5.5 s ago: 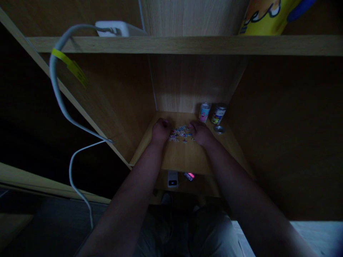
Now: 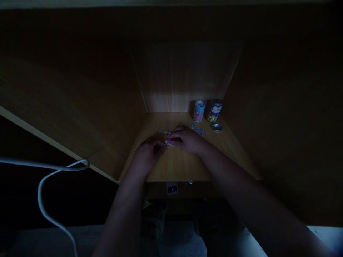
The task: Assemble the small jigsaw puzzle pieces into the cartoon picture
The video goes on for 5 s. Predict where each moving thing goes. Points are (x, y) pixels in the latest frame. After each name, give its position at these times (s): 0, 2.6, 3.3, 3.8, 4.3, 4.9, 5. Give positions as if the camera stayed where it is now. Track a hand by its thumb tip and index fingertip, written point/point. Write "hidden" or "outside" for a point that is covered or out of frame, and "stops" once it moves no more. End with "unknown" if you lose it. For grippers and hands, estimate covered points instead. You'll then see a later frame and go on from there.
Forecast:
left hand: (164, 147)/(165, 148) (146, 187)/(150, 169) (162, 146)/(166, 142) (158, 142)/(160, 139) (153, 141)/(155, 142) (156, 143)/(158, 143) (159, 143)/(161, 142)
right hand: (170, 142)/(168, 141) (177, 132)/(175, 134) (175, 138)/(173, 139) (179, 136)/(177, 137) stops

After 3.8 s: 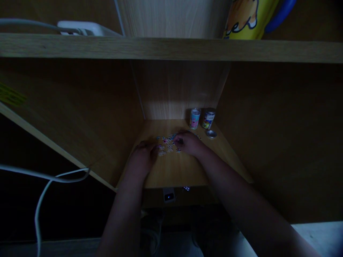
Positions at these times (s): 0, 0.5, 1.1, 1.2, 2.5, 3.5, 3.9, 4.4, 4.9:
left hand: (156, 149)/(158, 145) (151, 147)/(153, 149) (154, 150)/(156, 150) (157, 150)/(159, 149) (161, 156)/(159, 156) (152, 156)/(151, 158) (148, 157)/(151, 158) (162, 151)/(161, 152) (155, 148)/(156, 151)
right hand: (176, 143)/(174, 144) (175, 141)/(174, 143) (176, 140)/(175, 142) (177, 141)/(176, 143) (175, 145)/(177, 147) (170, 150)/(171, 148) (172, 147)/(171, 148) (173, 143)/(174, 144) (169, 150)/(170, 149)

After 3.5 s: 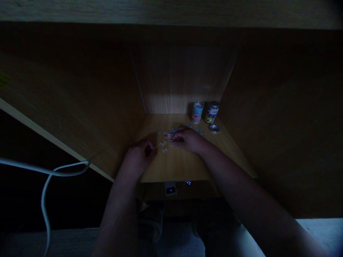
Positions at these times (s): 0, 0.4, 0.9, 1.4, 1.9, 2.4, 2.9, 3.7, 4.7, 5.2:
left hand: (153, 151)/(152, 152) (149, 151)/(153, 153) (163, 145)/(162, 146) (157, 142)/(158, 145) (163, 149)/(161, 149) (162, 148)/(162, 153) (162, 147)/(161, 147) (165, 144)/(164, 143) (164, 142)/(164, 142) (164, 140)/(164, 141)
right hand: (172, 144)/(172, 142) (174, 142)/(173, 142) (175, 138)/(175, 139) (171, 145)/(172, 143) (173, 148)/(174, 145) (172, 149)/(174, 148) (169, 145)/(170, 144) (170, 142)/(173, 144) (173, 136)/(177, 141) (171, 136)/(172, 138)

